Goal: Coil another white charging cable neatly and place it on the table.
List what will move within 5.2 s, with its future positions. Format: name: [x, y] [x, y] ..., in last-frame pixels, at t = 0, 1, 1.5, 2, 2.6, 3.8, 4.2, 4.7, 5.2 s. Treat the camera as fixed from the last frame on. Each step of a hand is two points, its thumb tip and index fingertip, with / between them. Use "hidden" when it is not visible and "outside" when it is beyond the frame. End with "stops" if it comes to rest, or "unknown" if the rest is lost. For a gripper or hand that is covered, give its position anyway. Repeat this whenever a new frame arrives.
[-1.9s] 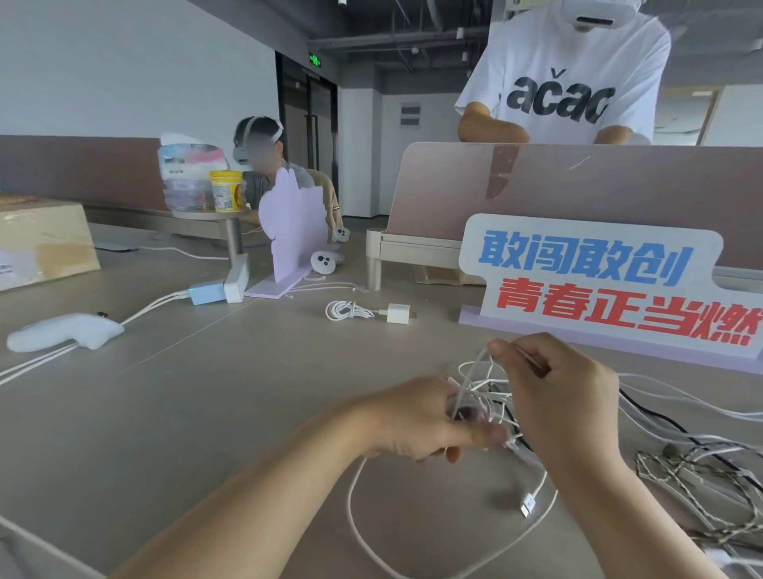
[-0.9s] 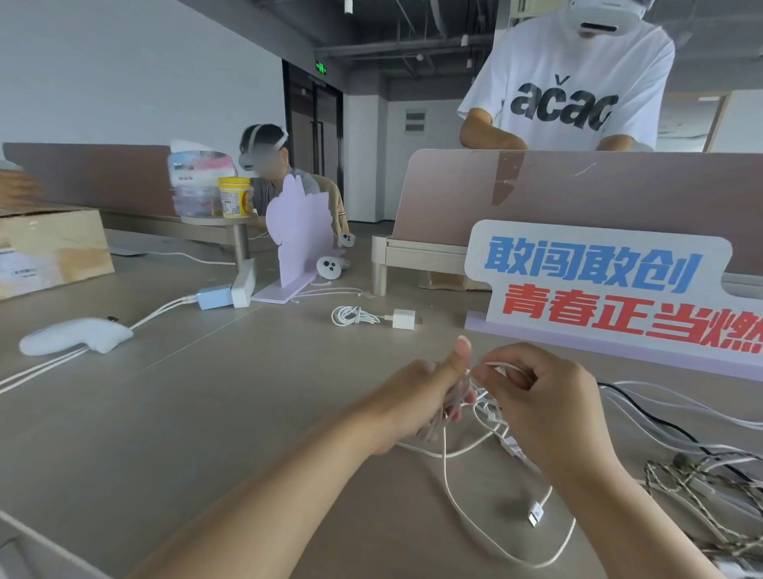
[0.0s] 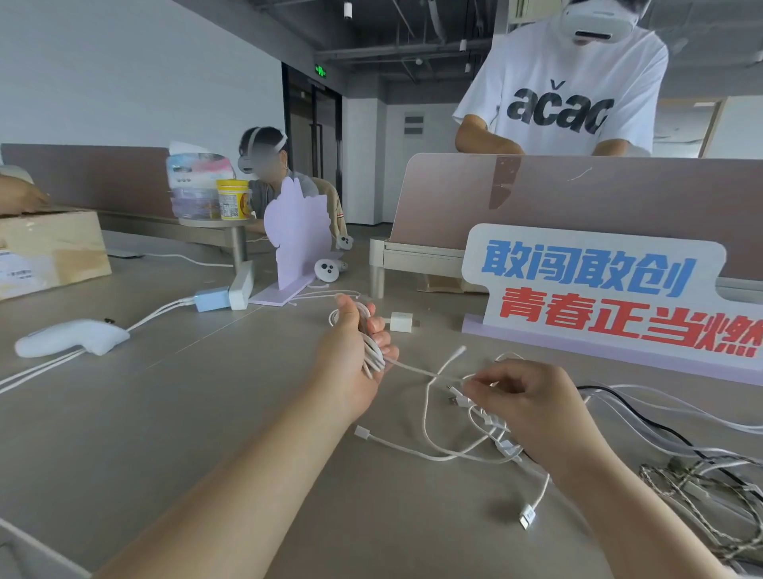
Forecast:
white charging cable: [370, 346] [420, 346] [386, 369] [415, 363] [457, 419] [509, 402] [524, 407] [475, 357] [436, 358]
left hand: [345, 288]/[374, 310] [448, 330]/[447, 339] [408, 330]/[416, 344] [434, 356]/[425, 379] [465, 353]/[483, 413] [483, 379]/[506, 367] [491, 373]/[511, 379] [456, 332]/[457, 358] [420, 335]/[422, 357]
right hand: [464, 381]/[463, 390] [462, 374]/[458, 401] [451, 398]/[479, 430] [439, 395]/[458, 416] [462, 373]/[465, 379] [505, 371]/[503, 387] [495, 400]/[498, 399] [460, 375]/[462, 412] [449, 389]/[470, 414]

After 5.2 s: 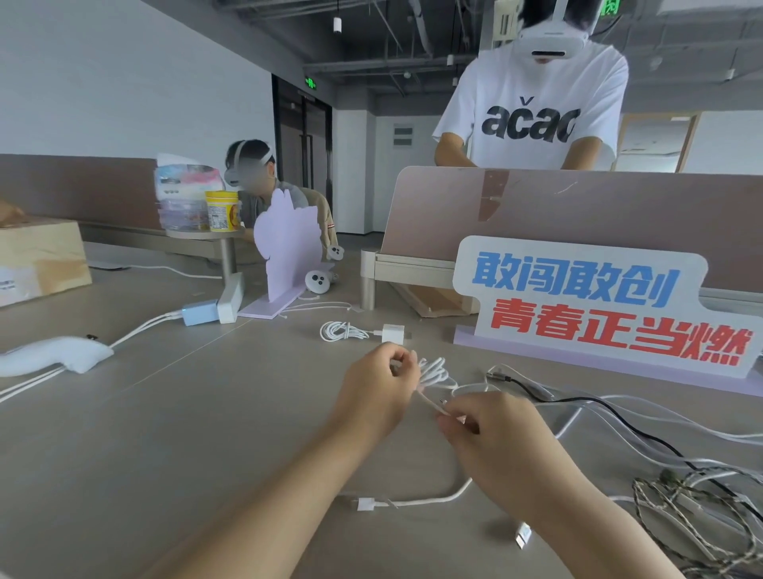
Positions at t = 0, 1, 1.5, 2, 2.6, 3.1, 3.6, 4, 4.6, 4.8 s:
white charging cable: [429, 374] [439, 366] [407, 373] [460, 408] [409, 354] [420, 367] [451, 410] [473, 412] [414, 360] [410, 370]
left hand: [413, 350]/[415, 372] [425, 351]/[442, 367] [388, 363]/[393, 389] [460, 359]/[437, 412] [387, 346]/[406, 357] [421, 350]/[428, 360] [454, 379]/[457, 405] [474, 382]/[468, 377] [420, 330]/[423, 360] [415, 342]/[412, 369]
right hand: [442, 406]/[464, 431] [450, 399]/[441, 428] [418, 417]/[455, 441] [467, 374]/[476, 398] [433, 409]/[433, 427] [440, 397]/[461, 417] [475, 389]/[472, 387] [481, 374]/[463, 379] [438, 402]/[441, 432] [431, 405]/[450, 439]

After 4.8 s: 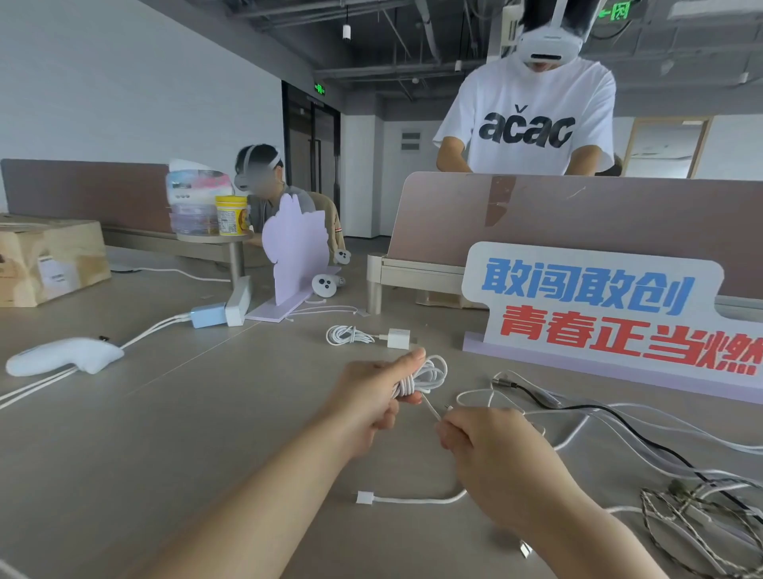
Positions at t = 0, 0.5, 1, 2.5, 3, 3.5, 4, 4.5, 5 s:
white charging cable: [420, 377] [462, 432] [474, 389] [428, 366] [447, 388] [464, 401] [452, 395] [459, 397] [462, 398]
left hand: [424, 349]/[421, 376] [464, 379]/[460, 428] [465, 351]/[497, 380] [420, 323]/[457, 367] [449, 344]/[467, 386] [458, 368]/[486, 396] [445, 362]/[472, 392] [454, 366]/[485, 394] [462, 371]/[492, 362]
right hand: [441, 414]/[460, 449] [460, 408]/[475, 411] [480, 391]/[481, 407] [462, 366]/[446, 365] [461, 382]/[455, 396] [475, 388]/[467, 400] [466, 393]/[459, 388] [461, 397]/[462, 415] [470, 392]/[469, 391]

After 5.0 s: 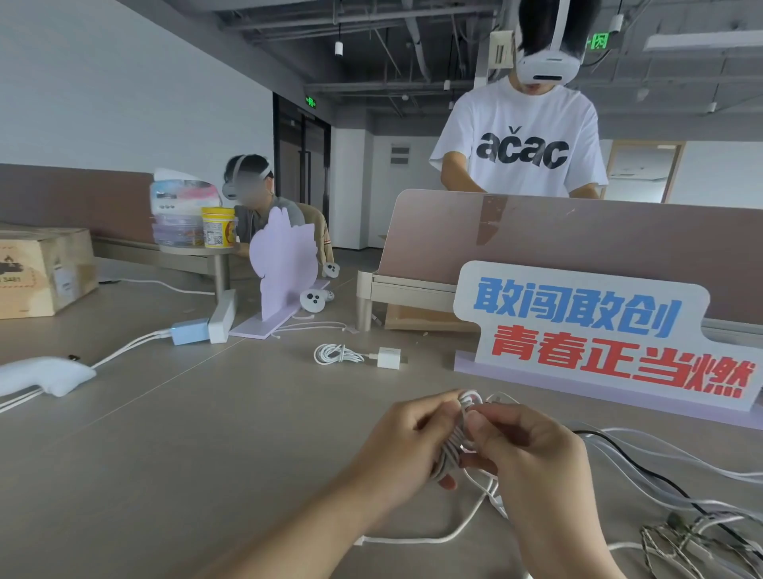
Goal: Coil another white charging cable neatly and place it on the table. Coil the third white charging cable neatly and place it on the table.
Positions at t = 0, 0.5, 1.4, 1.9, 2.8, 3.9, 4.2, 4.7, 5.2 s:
white charging cable: [459, 430] [455, 424] [444, 418] [373, 375] [359, 367] stops
white charging cable: [464, 525] [464, 525] [464, 525] [464, 525] [464, 525] [477, 389] [407, 404] [407, 396] [375, 382]
left hand: [458, 400]/[490, 392] [474, 398]/[470, 414] [462, 429]/[456, 400] [381, 363]/[380, 373] [340, 372]/[343, 371] [427, 385]/[431, 408] [414, 379]/[427, 412] [455, 396]/[463, 424] [380, 346]/[408, 369]
right hand: [467, 422]/[465, 421] [474, 421]/[469, 422] [505, 403]/[494, 405] [381, 389]/[381, 390] [395, 381]/[396, 377] [507, 429]/[511, 456] [459, 450]/[468, 468] [467, 442]/[466, 460] [495, 438]/[521, 475]

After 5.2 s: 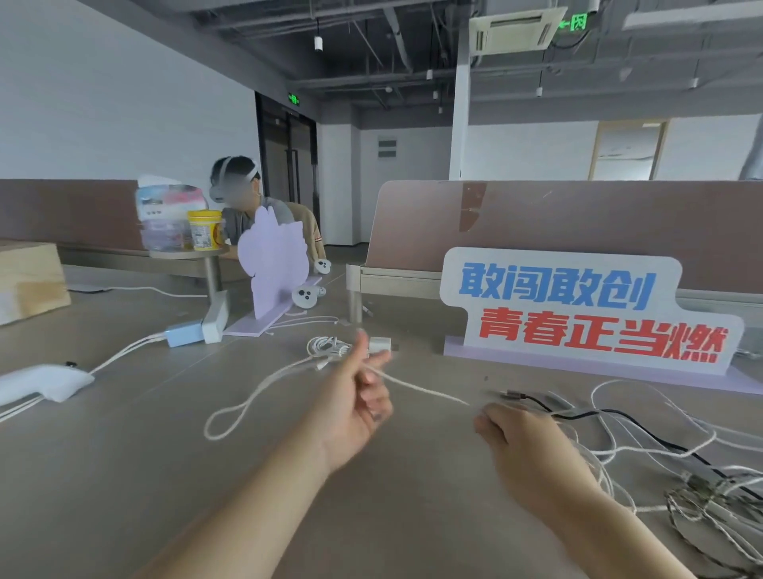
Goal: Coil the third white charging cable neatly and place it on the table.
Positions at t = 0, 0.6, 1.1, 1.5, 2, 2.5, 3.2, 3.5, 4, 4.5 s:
white charging cable: [364, 368] [326, 342] [304, 359] [322, 380] [314, 372] [269, 370] [269, 364] [314, 420] [269, 373] [346, 395]
left hand: [366, 332]/[395, 353] [317, 321]/[345, 325] [306, 332]/[328, 338] [433, 370]/[456, 392] [357, 325]/[382, 336] [308, 333]/[326, 333] [311, 329]/[336, 333] [436, 371]/[456, 392] [299, 328]/[320, 329] [420, 355]/[455, 367]
right hand: [478, 411]/[501, 443] [496, 406]/[497, 431] [483, 416]/[506, 446] [455, 424]/[478, 452] [492, 401]/[497, 424] [510, 413]/[518, 445] [499, 407]/[505, 434] [471, 406]/[490, 433] [518, 406]/[528, 444] [506, 407]/[521, 447]

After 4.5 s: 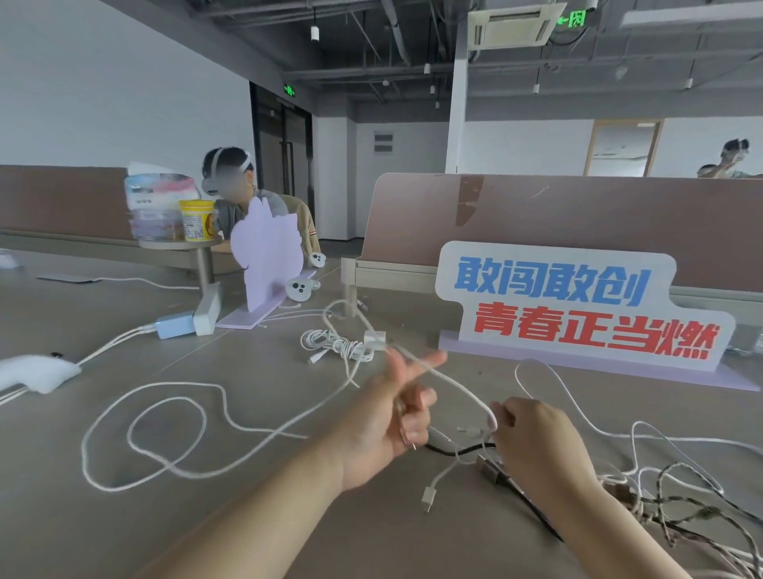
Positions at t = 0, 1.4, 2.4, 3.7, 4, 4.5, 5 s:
white charging cable: [340, 388] [387, 391] [407, 415] [405, 392] [401, 406] [393, 465] [456, 436]
left hand: [416, 347]/[451, 360] [423, 383]/[430, 434] [389, 335]/[399, 370] [378, 332]/[389, 360] [365, 329]/[367, 347] [383, 362]/[385, 376] [471, 437]/[462, 471]
right hand: [501, 401]/[515, 441] [414, 424]/[431, 455] [530, 411]/[533, 347] [428, 409]/[439, 448] [423, 429]/[452, 474] [492, 391]/[490, 400] [471, 387]/[478, 388]

